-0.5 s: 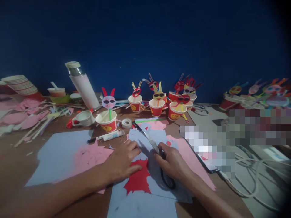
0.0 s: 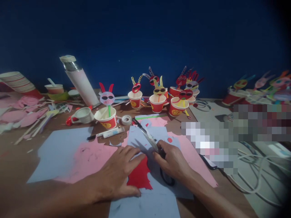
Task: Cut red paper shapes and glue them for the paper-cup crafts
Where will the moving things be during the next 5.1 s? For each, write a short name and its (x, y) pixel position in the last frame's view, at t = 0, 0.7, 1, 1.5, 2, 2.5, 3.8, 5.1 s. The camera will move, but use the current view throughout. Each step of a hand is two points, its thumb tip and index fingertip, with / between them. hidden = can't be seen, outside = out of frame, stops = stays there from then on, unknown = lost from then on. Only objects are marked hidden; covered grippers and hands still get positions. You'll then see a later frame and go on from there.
jagged red paper sheet: (139, 174) (129, 155) (128, 152) (127, 151) (129, 153) (127, 153) (142, 150) (142, 156)
black-handled scissors: (158, 150) (157, 153) (147, 165) (145, 163) (144, 195) (151, 159) (166, 143) (170, 152)
curved red paper scrap: (139, 161) (139, 161) (137, 168) (133, 185) (126, 210) hidden hidden hidden
left hand: (141, 194)/(146, 157) (128, 154)/(131, 141) (130, 161)/(132, 149) (127, 165)/(131, 146) (127, 166)/(130, 146) (128, 163)/(131, 143) (132, 159)/(139, 149) (130, 179)/(135, 166)
right hand: (156, 153)/(161, 155) (155, 157)/(157, 158) (148, 167)/(146, 167) (145, 164)/(146, 167) (138, 196)/(145, 200) (154, 162)/(153, 163) (159, 145)/(158, 144) (163, 153)/(164, 155)

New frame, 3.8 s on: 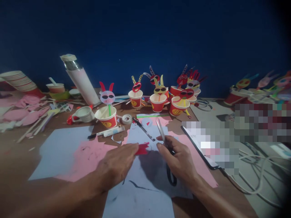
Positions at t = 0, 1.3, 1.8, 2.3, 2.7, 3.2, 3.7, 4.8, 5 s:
jagged red paper sheet: (141, 150) (142, 156) (142, 157) (140, 156) (141, 151) (141, 155) (140, 157) stops
black-handled scissors: (165, 142) (170, 152) (163, 154) (158, 158) (160, 153) (156, 154) (154, 161) (154, 152) (152, 152)
left hand: (131, 158)/(138, 148) (129, 178)/(134, 165) (134, 171)/(136, 161) (132, 163)/(134, 168) (130, 152)/(135, 156) (129, 172)/(136, 169) (126, 169)/(136, 169) (97, 138)/(97, 142) (96, 134)/(98, 136)
right hand: (158, 144)/(157, 143) (162, 152)/(163, 154) (154, 157)/(164, 164) (149, 161)/(162, 167) (152, 156)/(164, 163) (151, 158)/(155, 163) (147, 165)/(149, 168) (156, 154)/(155, 153) (156, 153)/(155, 154)

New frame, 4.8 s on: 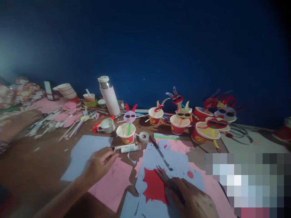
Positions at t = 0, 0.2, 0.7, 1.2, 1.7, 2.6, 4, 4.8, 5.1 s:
black-handled scissors: (171, 183) (169, 184) (178, 192) stops
black gel pen: (161, 154) (161, 154) (160, 153) (188, 159) (199, 174) (188, 167) (186, 169) (185, 170) (183, 171)
pen cap with black clip: (152, 141) (152, 141) (154, 141) (173, 143) (189, 179) (169, 160) (165, 162) (164, 164) (162, 166)
white glue stick: (130, 148) (130, 148) (130, 148) (130, 148) (130, 148) (130, 148) (156, 190) stops
left hand: (117, 155)/(116, 159) (117, 151)/(118, 152) (115, 148)/(116, 148) (113, 147)/(114, 148) (110, 144)/(112, 145) (125, 152)/(127, 148) (151, 194)/(164, 189) (152, 196)/(166, 187) (147, 177)/(154, 166)
right hand: (174, 189)/(172, 187) (173, 187)/(172, 187) (168, 162)/(168, 163) (194, 166)/(193, 162) (211, 158)/(207, 167) (209, 164)/(202, 168) (208, 165)/(197, 170) (205, 165)/(195, 170) (204, 167)/(194, 172)

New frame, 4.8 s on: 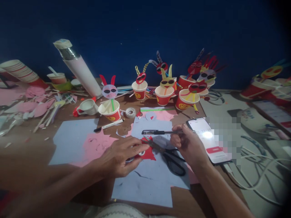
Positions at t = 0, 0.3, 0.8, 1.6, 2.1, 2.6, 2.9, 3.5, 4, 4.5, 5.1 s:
black gel pen: (166, 132) (164, 133) (168, 136) (184, 129) (149, 143) (147, 148) (146, 145) (145, 147) (145, 145) stops
pen cap with black clip: (149, 132) (147, 133) (148, 137) (113, 132) (113, 135) (111, 136) (119, 146) (124, 152) (126, 152) stops
white glue stick: (141, 152) (141, 151) (141, 151) (141, 151) (140, 154) (140, 159) stops
left hand: (138, 158)/(149, 148) (131, 144)/(137, 134) (149, 140)/(142, 143) (118, 142)/(120, 142) (120, 140)/(121, 140) (119, 140)/(119, 142) (127, 149)/(133, 148) (137, 158)/(139, 152) (138, 158)/(142, 152) (138, 158)/(144, 157) (137, 158)/(143, 157)
right hand: (182, 124)/(174, 130) (181, 126)/(173, 131) (180, 131)/(173, 135) (192, 130)/(189, 128) (144, 160)/(139, 149) (145, 163)/(138, 154) (143, 160)/(137, 153) (142, 160)/(137, 154) (142, 160)/(137, 152) stops

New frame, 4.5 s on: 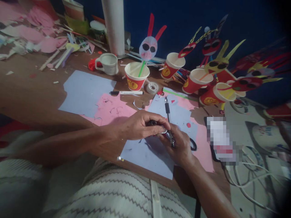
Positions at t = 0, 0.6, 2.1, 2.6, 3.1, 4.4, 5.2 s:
black gel pen: (169, 121) (168, 120) (210, 145) (176, 170) (165, 162) (178, 157) (184, 150)
right hand: (161, 135)/(159, 124) (160, 135)/(158, 124) (211, 153)/(197, 134) (170, 163)/(166, 155) (158, 152)/(156, 149) (170, 153)/(166, 148) (173, 144)/(170, 144)

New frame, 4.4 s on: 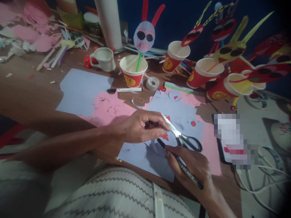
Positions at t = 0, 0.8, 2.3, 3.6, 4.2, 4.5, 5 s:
black gel pen: (179, 162) (186, 153) (188, 128) (154, 101) (153, 101) (162, 99) (183, 112)
right hand: (170, 156)/(166, 151) (174, 146)/(171, 146) (169, 125)/(172, 132) (148, 115)/(151, 120) (148, 115)/(151, 120) (152, 114)/(159, 118) (165, 118)/(169, 124)

